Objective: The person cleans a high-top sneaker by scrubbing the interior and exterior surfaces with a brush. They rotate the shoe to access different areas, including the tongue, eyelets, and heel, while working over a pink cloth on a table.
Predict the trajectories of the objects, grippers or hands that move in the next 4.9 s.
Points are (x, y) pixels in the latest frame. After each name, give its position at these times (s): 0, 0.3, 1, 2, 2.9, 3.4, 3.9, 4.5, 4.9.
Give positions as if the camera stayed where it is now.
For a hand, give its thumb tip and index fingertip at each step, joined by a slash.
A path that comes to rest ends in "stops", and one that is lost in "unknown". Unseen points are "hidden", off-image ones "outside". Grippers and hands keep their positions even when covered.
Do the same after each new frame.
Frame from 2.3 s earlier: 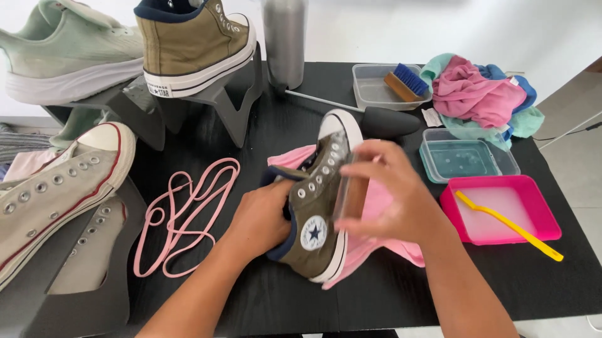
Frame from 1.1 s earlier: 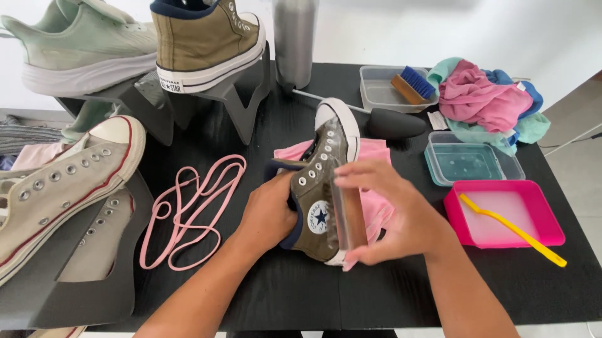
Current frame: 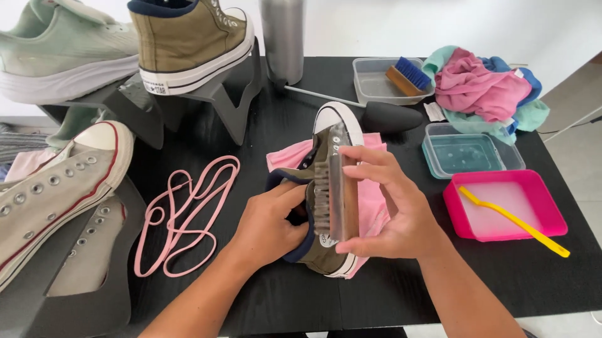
olive green high-top sneaker: (318, 192) (317, 192) (316, 194) (317, 195) (318, 196) (314, 188) (332, 138) (347, 161) (317, 164)
wooden brush with gray-brown bristles: (340, 198) (341, 233) (340, 212) (346, 225) (355, 191) (354, 199) (388, 126) (397, 137) (359, 168)
left hand: (301, 219)/(316, 200) (302, 219)/(317, 197) (298, 218)/(313, 201) (297, 216)/(316, 190) (290, 226)/(296, 223) (296, 207)/(293, 205) (316, 157)/(313, 173) (331, 163)/(315, 167) (302, 174)/(288, 176)
right hand: (342, 256)/(348, 173) (342, 290)/(333, 210) (335, 267)/(341, 182) (339, 271)/(332, 204) (348, 233)/(346, 177) (343, 241)/(352, 170) (375, 192)/(363, 99) (394, 188)/(383, 105) (356, 219)/(339, 127)

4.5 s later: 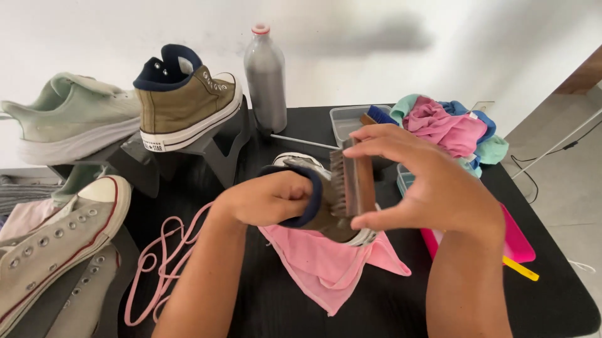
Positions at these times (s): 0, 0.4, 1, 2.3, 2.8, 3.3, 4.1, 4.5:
olive green high-top sneaker: (320, 205) (293, 209) (280, 239) (282, 218) (282, 225) (289, 228) (286, 227) (284, 222)
wooden brush with gray-brown bristles: (354, 185) (323, 213) (304, 228) (305, 214) (306, 202) (311, 195) (310, 201) (310, 200)
left hand: (306, 207)/(292, 211) (280, 218)/(267, 221) (262, 244)/(253, 247) (286, 225)/(264, 224) (281, 228)/(258, 225) (280, 230)/(265, 232) (281, 227)/(257, 226) (279, 223)/(258, 222)
right hand: (354, 229)/(341, 159) (324, 258)/(305, 179) (303, 277)/(286, 186) (304, 261)/(296, 169) (298, 244)/(296, 158) (299, 242)/(299, 152) (292, 247)/(302, 153) (293, 249)/(304, 151)

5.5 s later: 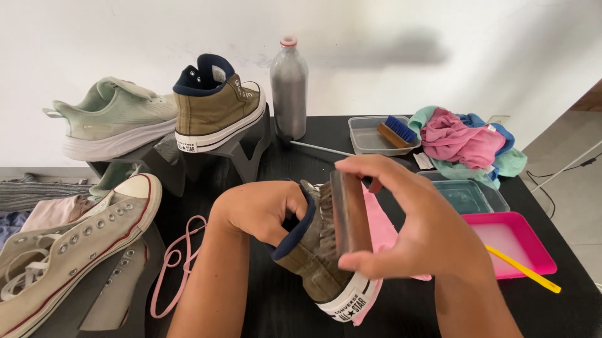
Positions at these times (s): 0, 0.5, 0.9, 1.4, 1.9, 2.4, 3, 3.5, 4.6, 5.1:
olive green high-top sneaker: (315, 253) (305, 259) (309, 263) (313, 248) (316, 241) (314, 242) (308, 241) (306, 239) (319, 242) (311, 239)
wooden brush with gray-brown bristles: (346, 216) (337, 211) (338, 210) (344, 206) (354, 206) (356, 223) (348, 234) (348, 248) (354, 193) (343, 217)
left hand: (294, 242)/(283, 241) (283, 268)/(290, 266) (287, 269)/(296, 271) (291, 253)/(288, 251) (299, 249)/(296, 247) (294, 243)/(294, 245) (295, 246)/(293, 247) (299, 243)/(300, 245) (300, 246)/(297, 245) (304, 242)/(300, 245)
right hand: (347, 258)/(340, 167) (346, 251)/(322, 171) (357, 243)/(325, 171) (352, 242)/(331, 177) (345, 248)/(339, 171) (342, 278)/(335, 182) (326, 286)/(331, 191) (331, 310)/(330, 200) (340, 233)/(346, 154) (326, 264)/(334, 170)

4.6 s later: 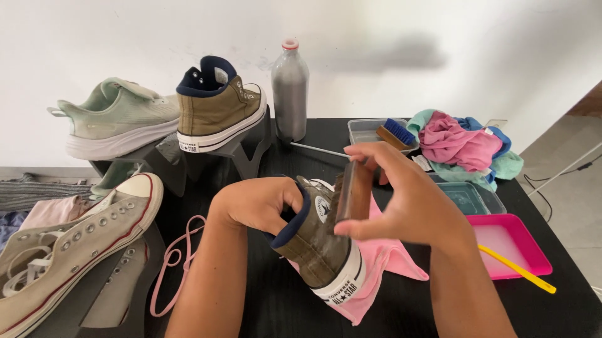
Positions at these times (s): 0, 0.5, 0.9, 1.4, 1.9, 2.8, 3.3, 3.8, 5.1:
olive green high-top sneaker: (318, 239) (310, 236) (309, 237) (319, 241) (311, 235) (318, 241) (315, 244) (308, 245) (317, 257)
wooden brush with gray-brown bristles: (353, 192) (342, 215) (352, 237) (344, 197) (349, 214) (340, 198) (338, 195) (358, 221) (336, 182)
left hand: (299, 243)/(297, 242) (303, 240)/(300, 242) (298, 237)/(293, 239) (309, 237)/(292, 232) (301, 231)/(285, 227) (303, 231)/(290, 229) (294, 245)/(290, 244) (281, 245)/(281, 246) (298, 266)/(312, 257)
right hand: (339, 230)/(345, 153) (325, 260)/(333, 169) (351, 287)/(334, 189) (325, 228)/(353, 157) (334, 252)/(356, 179) (328, 229)/(362, 165) (332, 222)/(346, 178) (353, 253)/(353, 205) (332, 198)/(352, 165)

